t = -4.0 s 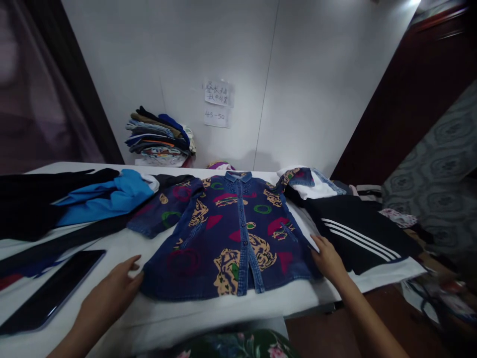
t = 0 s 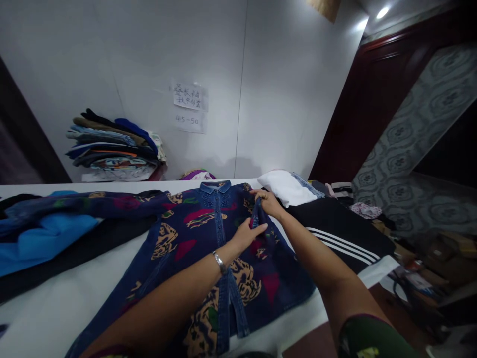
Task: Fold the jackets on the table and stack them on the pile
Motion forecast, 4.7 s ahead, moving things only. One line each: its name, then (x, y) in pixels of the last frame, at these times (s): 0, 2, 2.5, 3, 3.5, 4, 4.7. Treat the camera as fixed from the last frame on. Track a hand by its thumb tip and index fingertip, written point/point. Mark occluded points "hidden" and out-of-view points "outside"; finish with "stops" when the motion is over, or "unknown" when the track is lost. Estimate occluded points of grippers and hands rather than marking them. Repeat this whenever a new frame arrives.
navy patterned denim jacket: (216, 249) (199, 256) (199, 253) (198, 251) (206, 246) (207, 251) (208, 243)
right hand: (258, 202)/(254, 203) (233, 253)/(230, 236) (215, 233)/(215, 224) (226, 186)/(222, 192) (227, 195)/(227, 197) (231, 198)/(231, 199) (230, 192)/(231, 193)

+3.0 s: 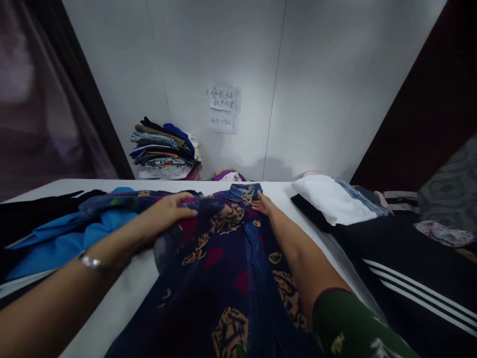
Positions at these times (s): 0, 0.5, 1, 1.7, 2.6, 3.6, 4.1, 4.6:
navy patterned denim jacket: (227, 264) (233, 260) (232, 261) (233, 252) (232, 255) (233, 254) (232, 254) (234, 260)
left hand: (202, 217)/(201, 208) (293, 313)/(294, 300) (274, 304)/(272, 297) (241, 221)/(242, 223) (268, 238)/(260, 225) (302, 343)/(293, 341) (298, 340)/(294, 300) (299, 340)/(290, 299)
right hand: (257, 190)/(252, 195) (257, 200)/(258, 202) (261, 203)/(261, 204) (260, 195)/(261, 197) (265, 205)/(263, 202) (316, 331)/(304, 320) (281, 282)/(277, 253) (256, 243)/(261, 226)

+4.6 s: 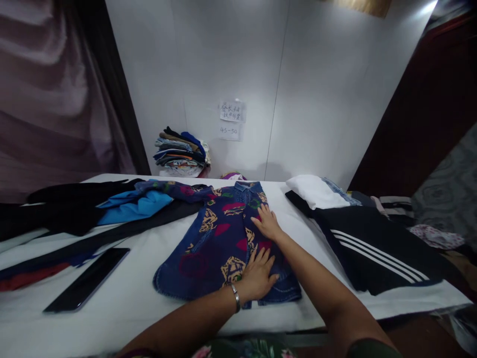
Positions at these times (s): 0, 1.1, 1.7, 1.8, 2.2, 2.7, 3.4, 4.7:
left hand: (279, 276)/(276, 256) (255, 218)/(250, 211) (254, 217)/(250, 210) (254, 217)/(250, 210) (254, 217)/(249, 210) (253, 217)/(249, 210) (253, 218)/(249, 210) (278, 260)/(275, 245)
right hand: (253, 217)/(257, 207) (258, 227)/(262, 218) (257, 226)/(261, 219) (257, 223)/(261, 216) (250, 198)/(255, 192) (247, 193)/(252, 189) (251, 204)/(256, 199) (293, 277)/(285, 258)

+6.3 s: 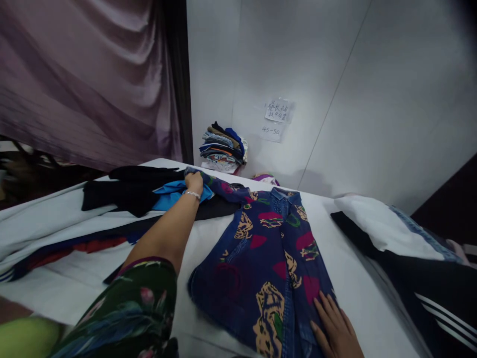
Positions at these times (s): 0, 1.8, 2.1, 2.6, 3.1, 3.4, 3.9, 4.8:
navy patterned denim jacket: (268, 254) (291, 258) (291, 258) (287, 253) (288, 254) (283, 250) (284, 248) (287, 251)
left hand: (201, 168)/(200, 169) (296, 275)/(294, 269) (268, 245)/(273, 252) (269, 256)/(270, 251) (270, 263)/(269, 248) (270, 264)/(267, 247) (266, 264)/(262, 249) (266, 264)/(261, 246)
right hand: (313, 326)/(310, 300) (330, 178)/(332, 175) (302, 233)/(289, 224) (273, 299)/(265, 270) (277, 205)/(274, 205) (268, 197)/(275, 196) (278, 199)/(282, 202) (270, 202)/(271, 199)

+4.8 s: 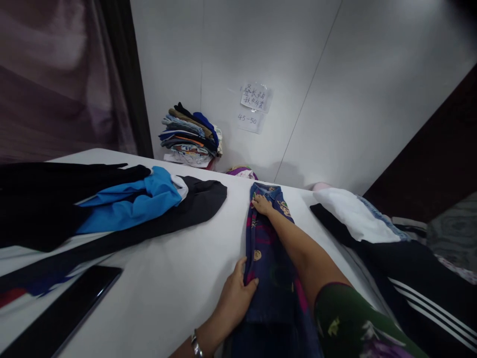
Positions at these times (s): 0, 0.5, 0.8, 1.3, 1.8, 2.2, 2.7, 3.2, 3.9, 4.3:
navy patterned denim jacket: (274, 254) (272, 257) (275, 258) (275, 258) (275, 258) (275, 258) (275, 258) (285, 262) (291, 276) (291, 276)
left hand: (256, 280)/(248, 257) (254, 295)/(256, 272) (254, 294)/(254, 271) (256, 291)/(256, 269) (257, 291)/(257, 268) (259, 289)/(254, 266) outside/(283, 349) outside/(296, 354) (271, 335)/(272, 318) (249, 315)/(242, 294)
right hand: (253, 201)/(253, 197) (247, 211)/(249, 204) (248, 213)/(251, 207) (259, 227)/(262, 219) (279, 304)/(275, 279) (300, 347)/(292, 313) (307, 346)/(293, 323) (305, 354)/(292, 332) outside/(290, 319) (349, 329)/(338, 306)

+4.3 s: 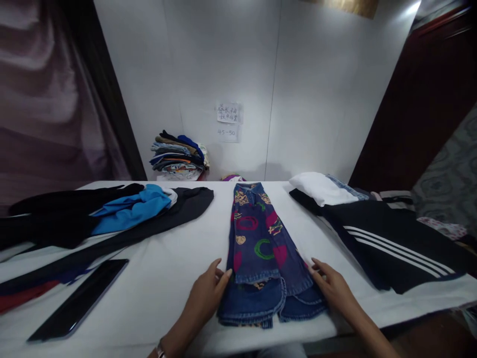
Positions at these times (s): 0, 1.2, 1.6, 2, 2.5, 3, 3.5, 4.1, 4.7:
navy patterned denim jacket: (261, 239) (222, 256) (224, 252) (229, 252) (235, 244) (236, 251) (239, 250) (234, 252) (229, 254)
left hand: (229, 269)/(226, 261) (159, 276)/(156, 270) (156, 281)/(155, 281) unknown
right hand: (309, 268)/(307, 258) (274, 216)/(277, 212) unknown

